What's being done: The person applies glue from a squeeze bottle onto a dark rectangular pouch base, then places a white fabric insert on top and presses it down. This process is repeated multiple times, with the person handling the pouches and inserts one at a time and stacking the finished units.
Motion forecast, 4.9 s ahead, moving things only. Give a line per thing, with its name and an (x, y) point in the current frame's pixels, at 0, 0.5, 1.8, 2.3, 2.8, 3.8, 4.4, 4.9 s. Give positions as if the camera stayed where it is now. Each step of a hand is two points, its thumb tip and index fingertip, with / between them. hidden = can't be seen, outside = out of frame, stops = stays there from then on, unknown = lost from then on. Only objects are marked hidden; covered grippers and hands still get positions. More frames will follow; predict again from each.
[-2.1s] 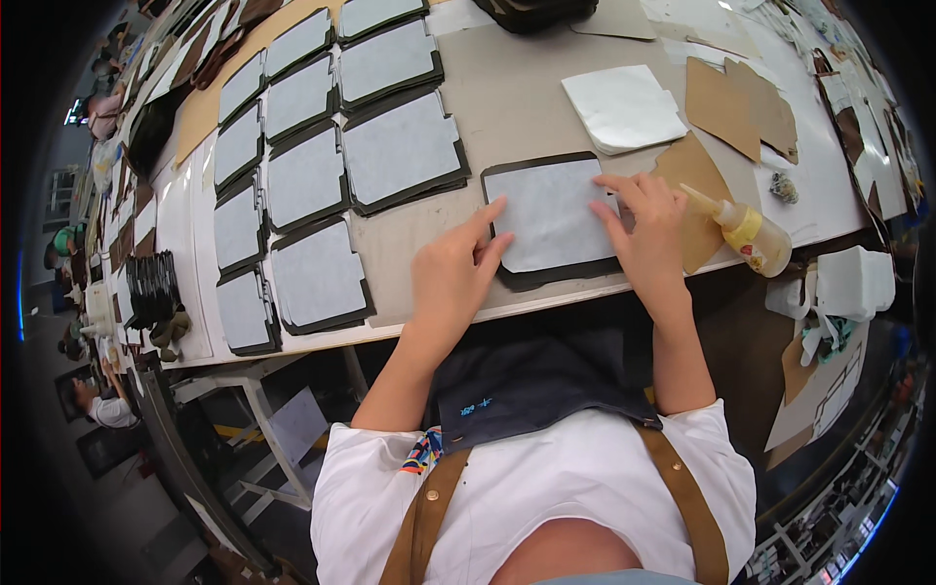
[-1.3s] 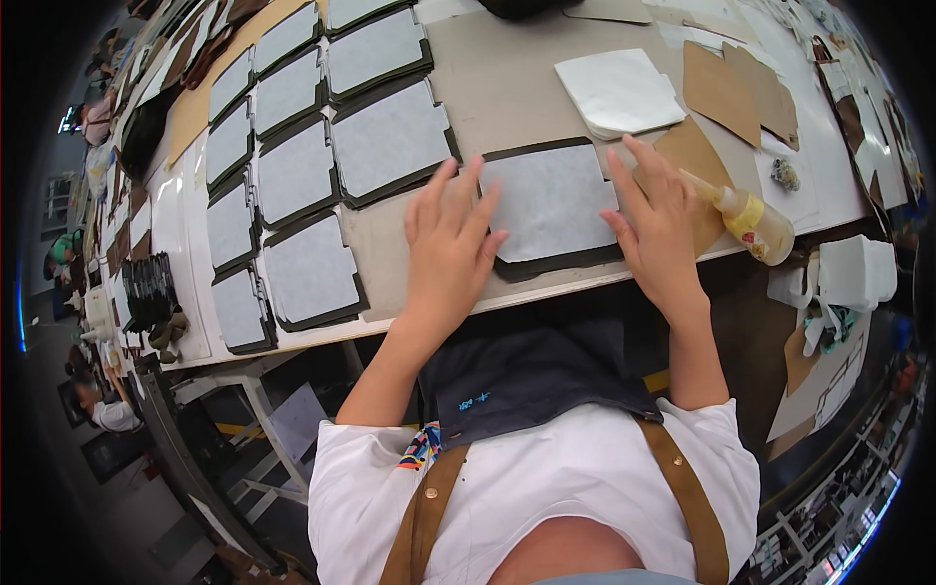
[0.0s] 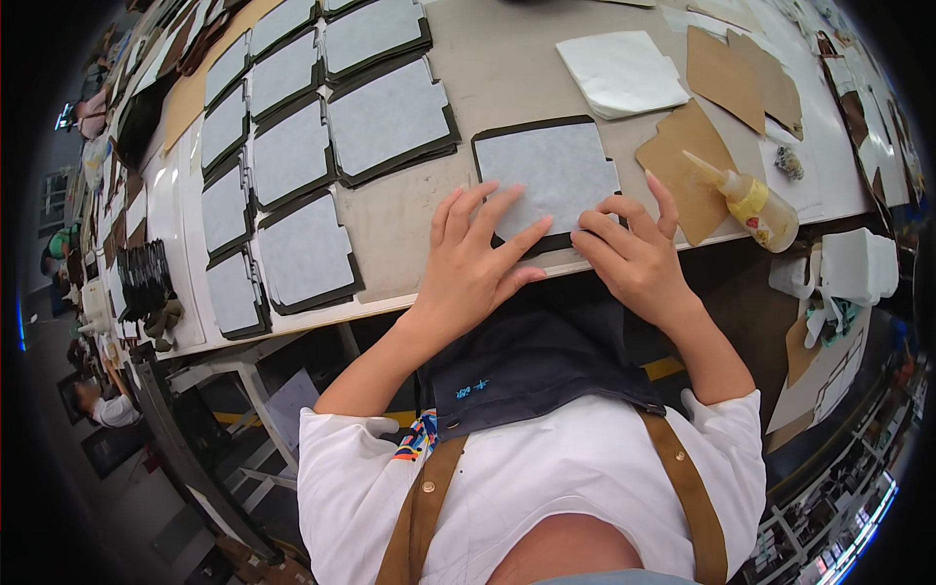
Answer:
glue squeeze bottle with yellow label: (758, 209) (758, 209) (753, 205) (756, 216) (752, 192) (697, 180) (694, 178) (662, 185)
dark pouch base with white insert: (547, 183) (546, 177) (275, 74) (284, 73) stops
left hand: (537, 274)/(547, 224) (459, 217)/(482, 222) (233, 82)/(237, 82) (260, 94)/(261, 87) (466, 215)/(478, 185) (489, 235)/(497, 214) unknown
right hand: (592, 246)/(590, 240) (596, 230)/(599, 227) (779, 205)/(796, 192) (773, 224)/(777, 203) (768, 215)/(797, 177) (710, 185)/(751, 165) (711, 187)/(747, 164) (660, 193)/(717, 161)

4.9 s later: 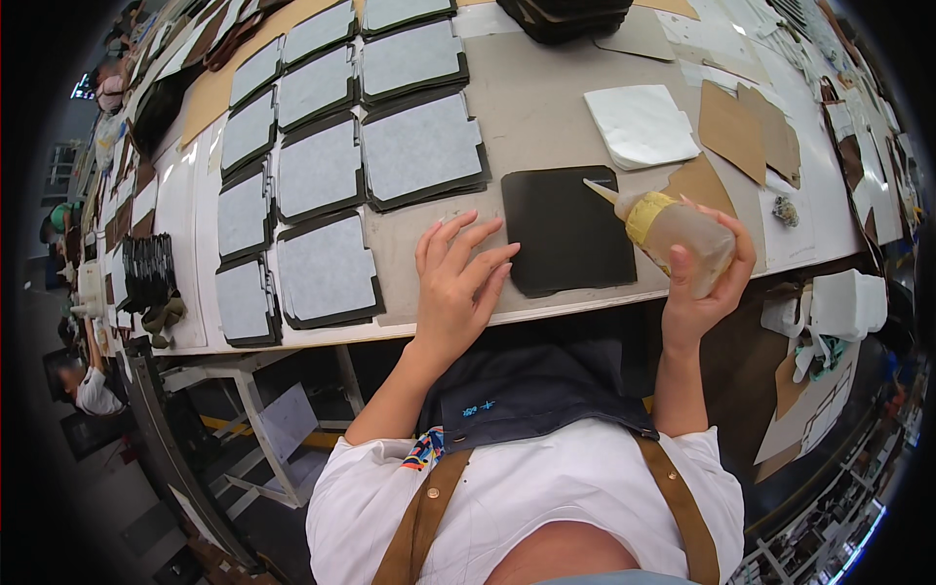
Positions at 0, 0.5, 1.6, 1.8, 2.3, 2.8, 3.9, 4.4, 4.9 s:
glue squeeze bottle with yellow label: (674, 235) (606, 231) (567, 183) (570, 201) (659, 203) (715, 165) (724, 198) (728, 218) (725, 222)
left hand: (500, 266)/(512, 250) (501, 267)/(514, 249) (482, 256)/(484, 253) (482, 256)/(484, 253) (481, 256)/(482, 252) (475, 255)/(479, 252) stops
right hand: (670, 242)/(722, 214) (606, 247)/(671, 202) (624, 185)/(637, 117) (628, 204)/(633, 132) (737, 208)/(697, 137) (747, 171)/(751, 124) (746, 221)/(754, 143) (751, 247)/(754, 161) (747, 251)/(747, 160)

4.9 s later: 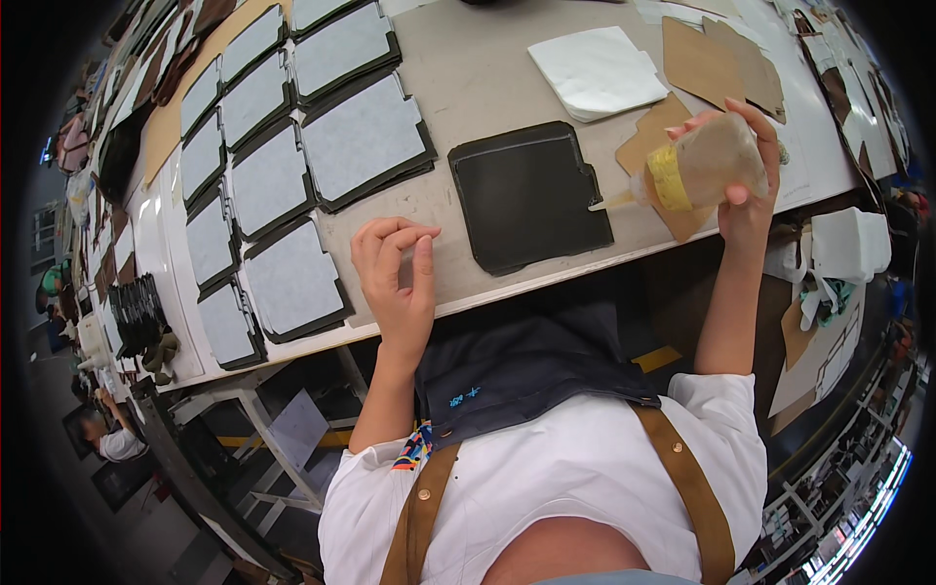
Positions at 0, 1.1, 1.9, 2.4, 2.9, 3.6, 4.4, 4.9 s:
glue squeeze bottle with yellow label: (699, 168) (691, 305) (582, 329) (746, 206) (744, 195) stops
white fabric insert: (595, 72) (595, 72) (595, 72) (595, 72) (597, 67) (774, 60) (527, 206) (544, 214)
right hand: (733, 198)/(722, 95) (689, 335)/(756, 293) (557, 378)/(659, 316) (781, 226)/(775, 206) (595, 111)/(598, 103) (823, 87)/(815, 84) (588, 202)/(574, 186) (601, 193)/(593, 181)

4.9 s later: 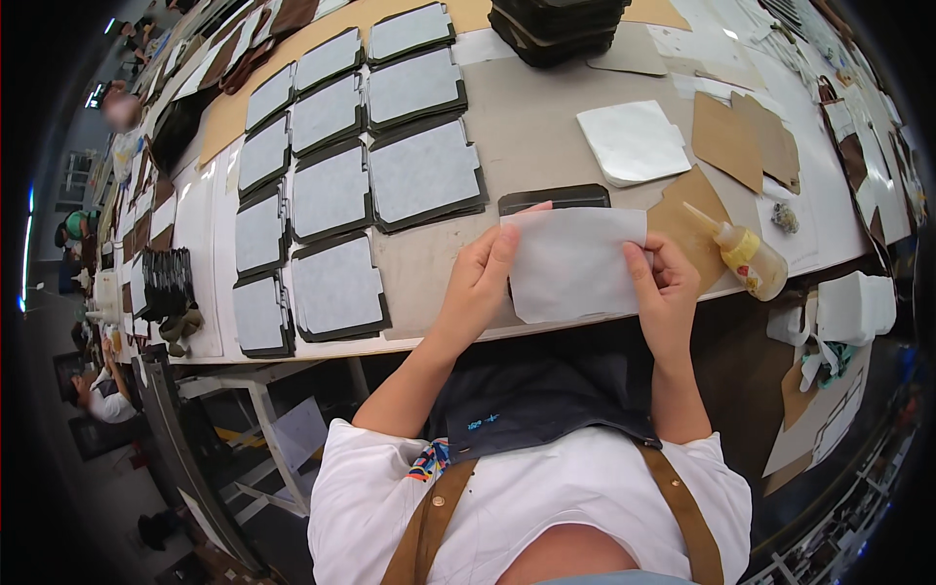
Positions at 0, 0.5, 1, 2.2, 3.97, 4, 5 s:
white fabric insert: (575, 263) (565, 246) stops
left hand: (519, 229)/(539, 209) (521, 270)/(520, 228) (520, 270)/(518, 234) (517, 271)/(515, 235) (544, 350)/(552, 277) (543, 352)/(552, 279) (511, 302)/(505, 271)
right hand: (626, 250)/(620, 239) (612, 230)/(618, 227) (604, 226)/(614, 224) (602, 232)/(604, 215) (568, 355)/(583, 267) (570, 355)/(583, 269) (574, 305)/(579, 300)

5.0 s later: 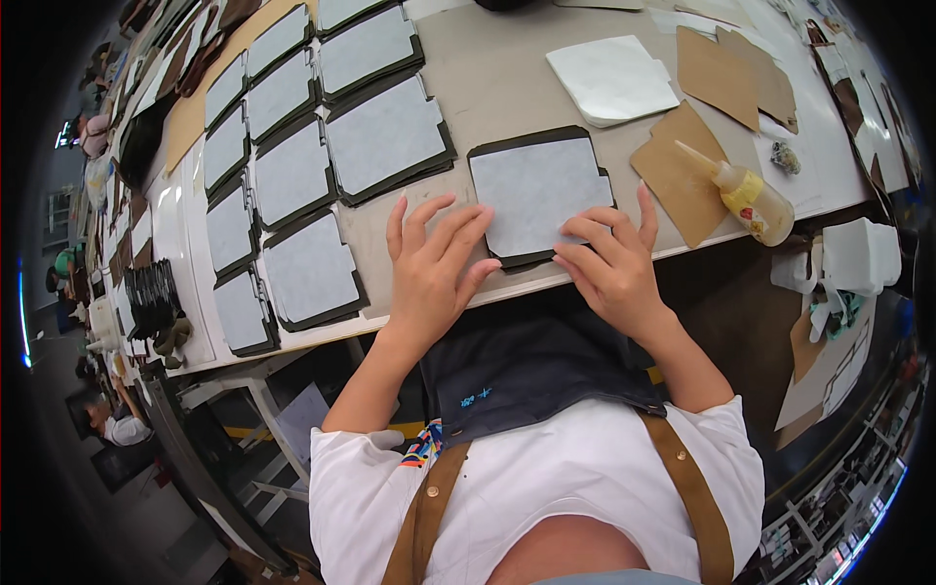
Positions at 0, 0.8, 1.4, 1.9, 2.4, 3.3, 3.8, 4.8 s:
glue squeeze bottle with yellow label: (753, 202) (753, 202) (753, 202) (753, 202) (754, 205) (766, 200) (698, 181) (684, 181)
dark rectangular pouch base: (540, 195) (542, 196) (528, 203) (302, 184) (285, 172) stops
white fabric insert: (538, 195) (539, 196) (529, 205) (303, 184) (285, 172) stops
left hand: (494, 264)/(484, 231) (482, 223)/(480, 207) (454, 204)/(480, 205) (263, 180)/(265, 178) (280, 180)/(269, 164) (314, 173)/(326, 137) (410, 190)/(398, 195) (401, 188)/(387, 198)
right hand: (563, 261)/(568, 254) (588, 251)/(597, 231) (564, 266)/(565, 263) (688, 208)/(690, 194) (773, 218)/(786, 205) (792, 228)/(794, 188) (709, 188)/(747, 157) (692, 183)/(738, 158)

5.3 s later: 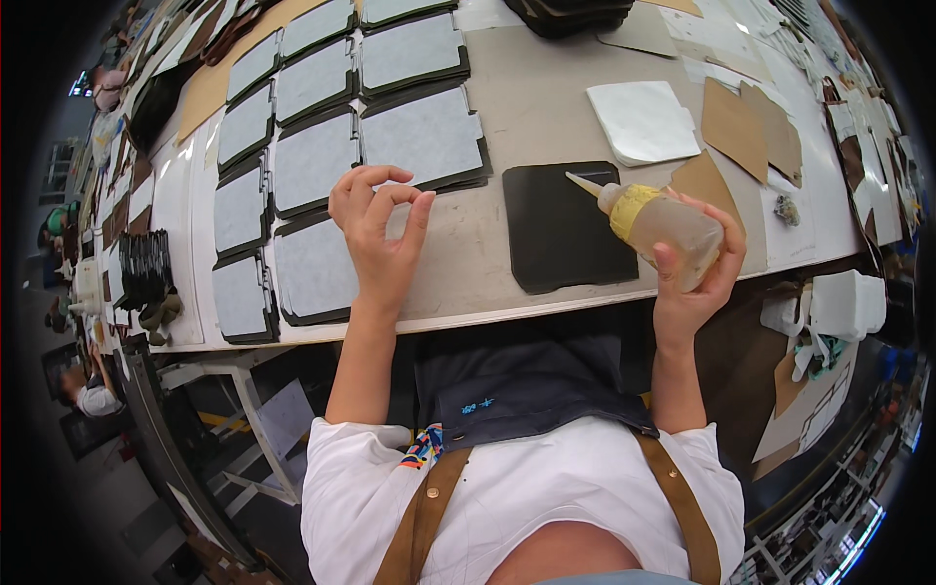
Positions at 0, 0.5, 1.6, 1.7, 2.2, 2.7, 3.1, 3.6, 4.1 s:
glue squeeze bottle with yellow label: (660, 231) (592, 222) (605, 214) (606, 227) (736, 174) (714, 164) (719, 178) (725, 192) (733, 217)
left hand: (431, 196)/(417, 204) (431, 197)/(418, 205) (424, 192)/(413, 195) (423, 193)/(413, 196) (415, 193)/(406, 195) stops
right hand: (649, 242)/(710, 206) (578, 246)/(644, 182) (625, 238)/(642, 151) (626, 252)/(642, 160) (777, 180)/(757, 138) (739, 165)/(742, 126) (741, 181)/(743, 133) (750, 205)/(752, 146) (757, 230)/(754, 163)

